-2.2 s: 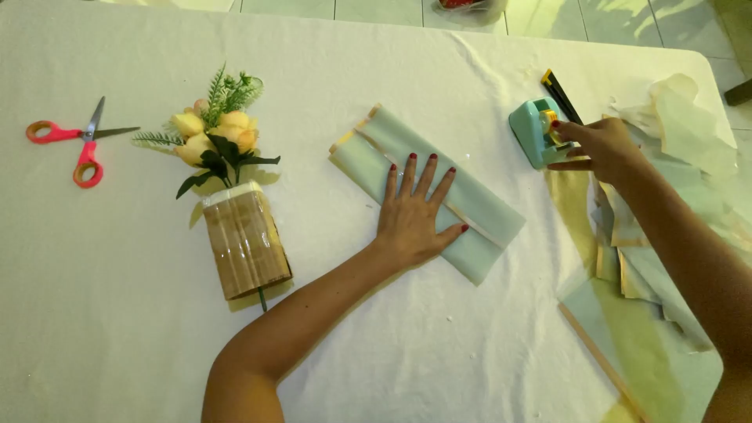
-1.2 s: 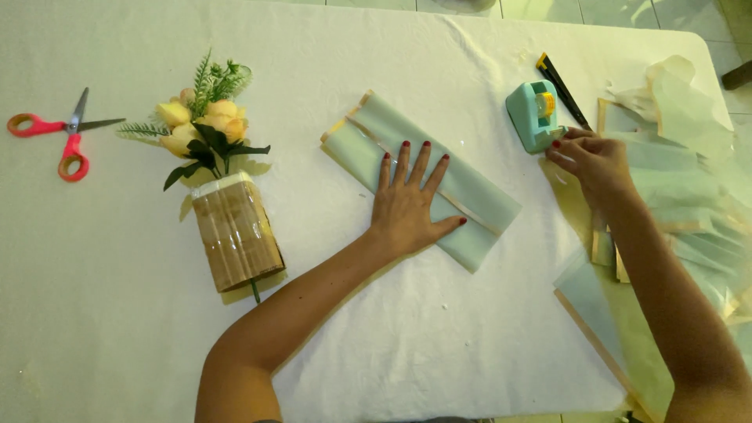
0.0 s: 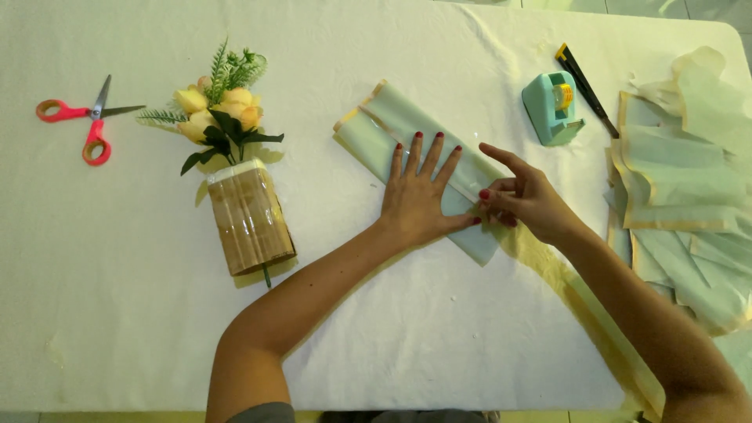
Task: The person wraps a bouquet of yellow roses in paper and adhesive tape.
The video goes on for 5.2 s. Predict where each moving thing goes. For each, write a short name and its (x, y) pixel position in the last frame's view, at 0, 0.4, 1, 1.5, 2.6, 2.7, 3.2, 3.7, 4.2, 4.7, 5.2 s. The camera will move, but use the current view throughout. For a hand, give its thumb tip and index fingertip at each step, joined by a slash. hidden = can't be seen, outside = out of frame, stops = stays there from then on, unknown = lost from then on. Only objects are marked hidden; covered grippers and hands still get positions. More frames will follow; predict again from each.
piece of clear tape: (483, 170) (499, 186) (524, 211) (511, 221) hidden hidden hidden hidden hidden hidden hidden
left hand: (479, 219)/(459, 149) (480, 222)/(458, 150) (482, 224)/(459, 151) (480, 222)/(478, 164) (479, 223)/(480, 162) (478, 221)/(478, 165) (480, 222)/(478, 164) (478, 221)/(478, 165) (479, 223)/(478, 166) (479, 224)/(478, 167) (479, 214)/(480, 157)
right hand: (482, 197)/(483, 146) (541, 196)/(562, 113) (500, 224)/(559, 148) (509, 229)/(531, 163) (488, 185)/(490, 155) (488, 186)/(493, 156) (484, 203)/(496, 163) (482, 207)/(492, 163) (481, 209)/(504, 169) (507, 216)/(512, 180) (498, 202)/(491, 186)

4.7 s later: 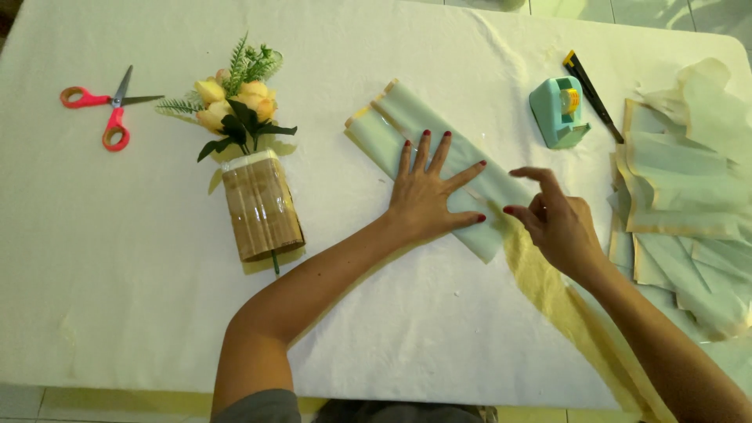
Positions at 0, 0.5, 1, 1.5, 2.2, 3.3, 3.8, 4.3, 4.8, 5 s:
yellow rose bouquet with cardboard base: (250, 156) (250, 156) (250, 156) (251, 153) (434, 167) (455, 213) (479, 210) (464, 219) (478, 204) (466, 212)
folded pale green wrapping paper: (438, 169) (438, 169) (449, 171) (453, 150) (385, 145) (421, 221) (414, 214) (387, 208) stops
left hand: (484, 218)/(485, 163) (485, 208)/(487, 153) (307, 147)/(294, 129) (268, 211)/(223, 189) (452, 259)/(419, 214) (458, 321)/(457, 278) (347, 141)/(346, 162) (373, 155)/(387, 141) (377, 158)/(355, 147) (371, 152)/(348, 122)
right hand: (512, 211)/(518, 176) (504, 198)/(497, 182) (506, 190)/(506, 164) (504, 172)/(494, 162) (475, 246)/(481, 189) (506, 272)/(505, 217) (513, 268)/(530, 217) (509, 272)/(529, 220) (518, 261)/(544, 214) (507, 271)/(528, 223)

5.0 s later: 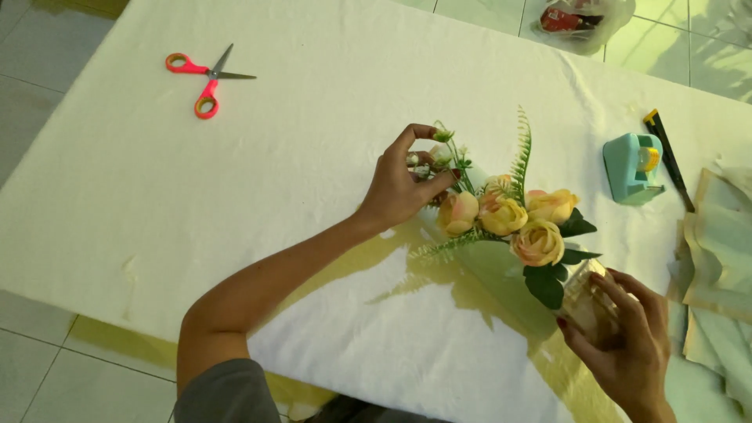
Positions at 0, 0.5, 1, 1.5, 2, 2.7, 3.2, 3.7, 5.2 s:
yellow rose bouquet with cardboard base: (552, 256) (519, 247) (530, 247) (527, 254) (541, 236) (507, 236) (512, 234) (492, 212) (501, 223)
folded pale green wrapping paper: (499, 256) (499, 256) (499, 256) (499, 256) (499, 256) (499, 256) (499, 256) (499, 256) (535, 243)
left hand: (458, 175)/(441, 142) (412, 159)/(403, 139) (413, 183)/(410, 141) (414, 182)/(411, 146) (412, 184)/(406, 131) (404, 168)/(438, 127) (399, 153)/(400, 134) (479, 304)/(608, 243) (511, 290)/(620, 246)
right hand: (564, 320)/(600, 278) (545, 318)/(560, 267) (557, 318)/(574, 270) (552, 325)/(568, 273) (563, 308)/(590, 257) (536, 306)/(547, 256) (534, 302)/(549, 255) (534, 301)/(552, 260) (550, 330)/(554, 266)

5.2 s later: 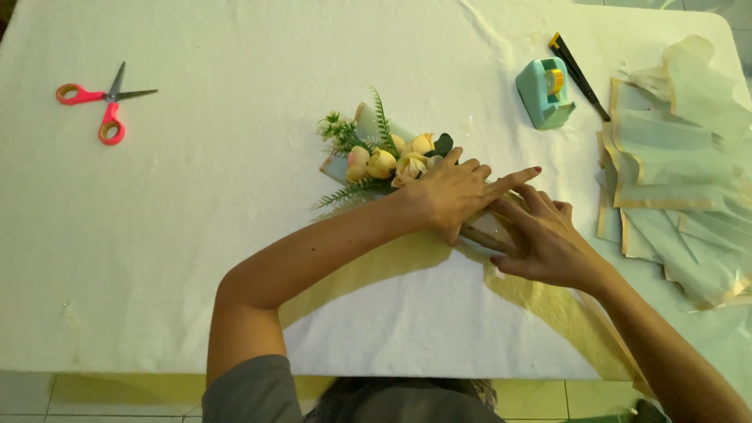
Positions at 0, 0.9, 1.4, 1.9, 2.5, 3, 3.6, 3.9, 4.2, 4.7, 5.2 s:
yellow rose bouquet with cardboard base: (423, 176) (397, 162) (420, 133) (395, 126) (387, 115) (400, 107) (394, 134) (389, 134) (370, 141) (451, 56) (454, 71)
folded pale green wrapping paper: (394, 176) (362, 176) (398, 168) (362, 83) (359, 66) (383, 147) (376, 166) (372, 160) (351, 147) (391, 154) (368, 156)
left hand: (454, 238)/(534, 170) (463, 219)/(464, 175) (458, 164)/(439, 131) (447, 135)/(474, 104) (451, 122)/(467, 101) (435, 130)/(393, 96) (440, 147)/(430, 144) (431, 168)/(407, 135) (421, 198)/(434, 127) (396, 206)/(410, 180) (362, 140)/(392, 136)
right hand: (495, 265)/(485, 204) (495, 228)/(478, 172) (511, 213)/(559, 161) (469, 202)/(508, 85) (458, 175)/(482, 109) (522, 145)/(545, 93) (487, 143)/(506, 133) (490, 156)/(483, 118) (451, 186)/(440, 124) (494, 103)/(507, 60) (520, 107)/(483, 83)

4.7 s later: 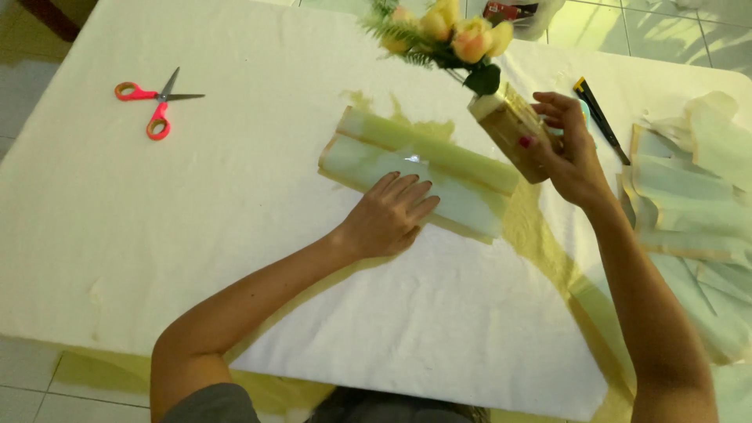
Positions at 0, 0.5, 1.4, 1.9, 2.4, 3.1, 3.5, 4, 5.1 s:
yellow rose bouquet with cardboard base: (486, 89) (487, 103) (487, 103) (486, 101) (495, 122) (438, 186) (438, 190) (436, 191) (427, 191)
folded pale green wrapping paper: (419, 174) (399, 173) (403, 216) (403, 209) (428, 201) (413, 202) (413, 202) (413, 202) (405, 204)
left hand: (418, 225)/(434, 201) (394, 157)/(423, 157) (430, 318)/(455, 255) (426, 310)/(440, 246) (438, 294)/(457, 235) (437, 291)/(455, 234) (441, 290)/(458, 237) (444, 246)/(441, 251) (469, 251)/(489, 196)
right hand: (524, 137)/(539, 97) (550, 142)/(515, 117) (455, 252)/(443, 208) (504, 168)/(513, 115) (525, 206)/(544, 131) (488, 245)/(484, 188) (491, 250)/(481, 193) (488, 252)/(480, 187) (486, 266)/(492, 209)

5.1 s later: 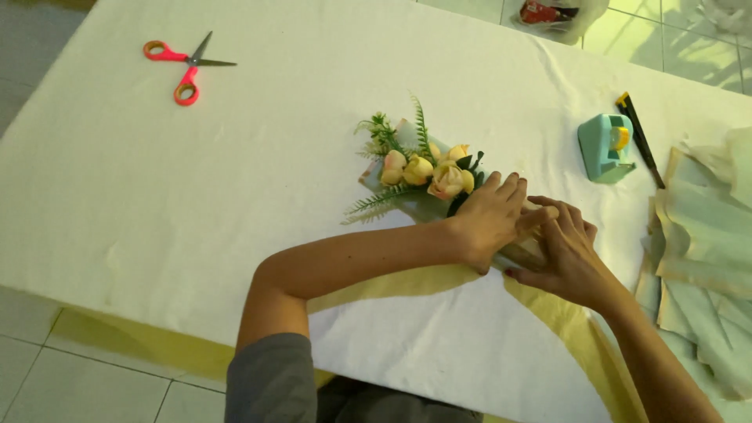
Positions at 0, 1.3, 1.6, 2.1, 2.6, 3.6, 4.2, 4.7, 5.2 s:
yellow rose bouquet with cardboard base: (461, 194) (472, 191) (478, 181) (489, 170) (487, 138) (469, 114) (476, 118) (473, 120) (461, 138)
folded pale green wrapping paper: (435, 204) (431, 194) (449, 136) (536, 146) (527, 106) (504, 85) (504, 85) (436, 46) (406, 81)
left hand: (495, 260)/(524, 206) (492, 223)/(517, 202) (520, 184)/(533, 184) (574, 213)/(590, 200) (562, 153)/(587, 145) (553, 142)/(556, 131) (562, 145)/(567, 140) (527, 126)/(534, 126) (507, 140)/(506, 143)
right hand: (510, 277)/(523, 220) (507, 270)/(542, 190) (515, 245)/(557, 183) (606, 211)/(601, 206) (553, 185)/(627, 158) (555, 148)/(587, 177) (569, 145)/(594, 142) (498, 169)/(547, 131) (485, 190)/(532, 122)

